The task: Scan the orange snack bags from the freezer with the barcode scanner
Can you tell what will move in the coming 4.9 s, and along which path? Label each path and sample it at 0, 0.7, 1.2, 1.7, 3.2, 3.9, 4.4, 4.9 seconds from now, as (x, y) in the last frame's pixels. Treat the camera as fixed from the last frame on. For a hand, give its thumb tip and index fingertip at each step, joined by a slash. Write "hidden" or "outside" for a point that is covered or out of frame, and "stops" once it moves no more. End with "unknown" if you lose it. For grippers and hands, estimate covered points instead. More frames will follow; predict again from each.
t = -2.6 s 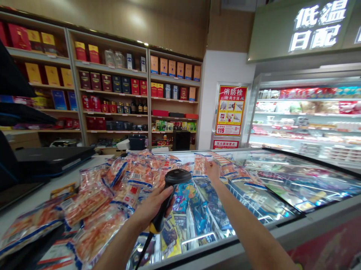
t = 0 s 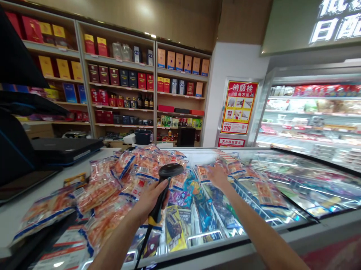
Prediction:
black and yellow barcode scanner: (164, 185) (173, 187) (182, 192) (180, 190) (154, 191) (168, 192) (185, 190) (181, 189)
orange snack bag: (204, 173) (202, 180) (218, 167) (228, 169) (254, 190) stops
orange snack bag: hidden hidden hidden hidden (204, 188) (203, 182) (213, 176) (220, 182)
left hand: (167, 181)/(169, 194) (176, 183)/(176, 196) (183, 189)/(182, 202) (183, 187)/(180, 198) (157, 188)/(158, 201) (169, 188)/(170, 203) (186, 186)/(186, 195) (183, 185)/(183, 195)
right hand: (209, 173)/(208, 168) (199, 175)/(203, 176) (219, 165)/(221, 165) (231, 167)/(234, 167) (207, 175)/(208, 171) (206, 179)/(208, 181) (214, 175)/(217, 175) unknown

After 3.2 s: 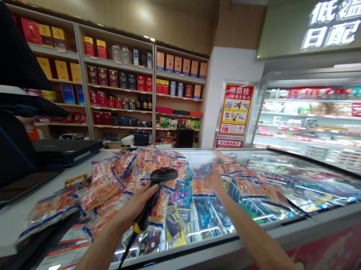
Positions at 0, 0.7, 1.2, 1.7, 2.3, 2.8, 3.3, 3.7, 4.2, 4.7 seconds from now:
black and yellow barcode scanner: (156, 189) (170, 190) (185, 187) (182, 186) (150, 185) (135, 189) (130, 193) (149, 189) (153, 190) (163, 189)
orange snack bag: (202, 187) (202, 181) (211, 175) (218, 181) (227, 188) (232, 188) stops
orange snack bag: hidden hidden hidden hidden (170, 177) (170, 177) (183, 182) (199, 185) (199, 188) (204, 167)
left hand: (159, 186)/(160, 198) (170, 186)/(171, 200) (187, 184)/(186, 192) (183, 182)/(183, 192) (153, 180)/(154, 195) (138, 185)/(139, 197) (133, 187)/(134, 199) (151, 185)/(152, 198) (155, 186)/(156, 198) (165, 185)/(166, 197)
right hand: (206, 175)/(206, 171) (205, 178)/(207, 180) (212, 174)/(215, 174) unknown

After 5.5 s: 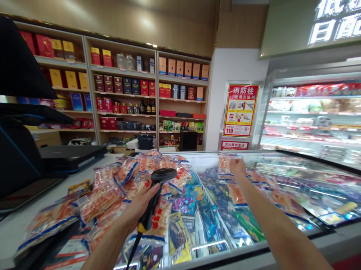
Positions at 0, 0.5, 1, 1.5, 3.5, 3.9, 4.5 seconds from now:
black and yellow barcode scanner: (157, 189) (151, 190) (144, 194) (152, 194) (174, 190) (166, 190) (141, 197)
orange snack bag: (227, 164) (226, 170) (232, 171) stops
orange snack bag: (180, 178) (180, 178) (182, 174) (202, 193) (262, 170) (260, 177) (266, 180)
left hand: (160, 185)/(161, 199) (154, 185)/(154, 200) (146, 188)/(146, 203) (156, 188)/(156, 204) (176, 186)/(176, 198) (169, 186)/(169, 196) (144, 191)/(144, 203)
right hand: (233, 160)/(233, 161) (229, 160)/(232, 157) (196, 167)/(194, 166) (209, 186)/(203, 183) (271, 167)/(271, 166) (256, 172)/(255, 170) (188, 181)/(185, 176)

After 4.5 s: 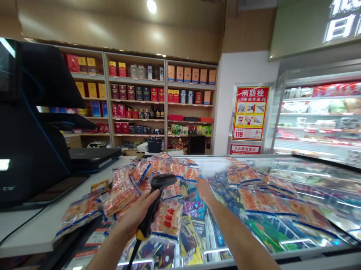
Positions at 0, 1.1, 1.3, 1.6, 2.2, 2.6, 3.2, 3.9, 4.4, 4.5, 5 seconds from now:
black and yellow barcode scanner: (156, 196) (168, 196) (173, 194) (180, 193) (191, 190) (189, 187) (192, 185) (147, 190) (150, 196) (155, 197) (169, 197)
orange snack bag: (192, 174) (202, 192) (204, 182) (208, 180) (216, 180) (247, 173) (267, 176) (253, 201) stops
orange snack bag: hidden hidden hidden hidden hidden hidden hidden (172, 187) (191, 182) (202, 185) (204, 186)
left hand: (160, 190)/(159, 202) (171, 190)/(171, 200) (176, 189)/(176, 199) (183, 188)/(183, 199) (192, 186)/(193, 197) (193, 183)/(194, 194) (196, 182)/(196, 194) (152, 185)/(152, 196) (154, 192)/(155, 203) (159, 192)/(160, 203) (173, 192)/(173, 206)
right hand: (197, 184)/(195, 179) (204, 186)/(207, 190) (208, 180)/(210, 179) (212, 179)/(216, 174) (216, 179)/(220, 172) (248, 171)/(254, 166) (270, 172)/(272, 167) (193, 180)/(195, 176) (200, 178)/(199, 176) (209, 181)/(209, 177) (206, 182)/(208, 180)

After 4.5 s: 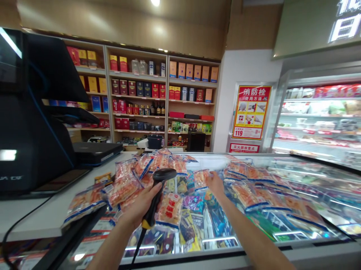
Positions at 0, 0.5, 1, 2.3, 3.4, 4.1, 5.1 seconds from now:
black and yellow barcode scanner: (158, 189) (171, 189) (175, 192) (188, 188) (213, 195) (155, 190) (154, 189)
orange snack bag: (202, 179) (204, 181) (200, 182) (243, 173) stops
orange snack bag: (169, 211) (169, 211) (169, 211) (169, 211) (169, 211) (169, 211) (182, 183)
left hand: (162, 184)/(163, 194) (175, 185)/(175, 198) (178, 188)/(177, 199) (192, 183)/(192, 195) (217, 191)/(216, 201) (159, 185)/(159, 198) (159, 183)/(159, 193)
right hand: (208, 176)/(209, 172) (206, 177)/(208, 175) (205, 178)/(209, 174) (256, 174)/(255, 167) (260, 189)/(260, 183) (192, 191)/(194, 184) (190, 189)/(187, 184)

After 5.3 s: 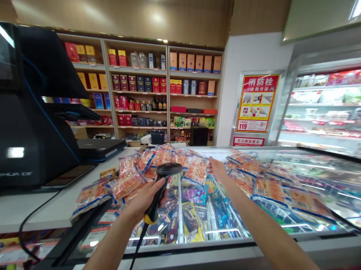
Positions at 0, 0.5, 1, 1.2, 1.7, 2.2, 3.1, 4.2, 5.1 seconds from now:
black and yellow barcode scanner: (162, 184) (181, 182) (178, 180) (171, 180) (160, 180) (156, 180) (180, 177) (165, 172) (167, 174)
orange snack bag: (196, 170) (206, 173) (216, 172) (211, 178) (217, 170) stops
orange snack bag: hidden hidden (181, 157) (181, 157) (181, 157) (179, 161) (200, 165) (220, 162) (220, 162)
orange snack bag: hidden hidden hidden hidden hidden hidden hidden (184, 159) (195, 166)
left hand: (165, 179)/(166, 189) (183, 178)/(184, 188) (182, 175)/(182, 186) (175, 175)/(174, 185) (163, 175)/(164, 187) (160, 175)/(160, 186) (182, 172)/(184, 181) (168, 170)/(169, 179) (171, 170)/(171, 179)
right hand: (210, 157)/(208, 164) (215, 159)/(215, 166) (228, 157)/(225, 161) (211, 170)/(214, 162) (207, 171)/(206, 166) (183, 164)/(185, 167) (201, 170)/(204, 168) (192, 152)/(196, 148) (193, 175)/(192, 171)

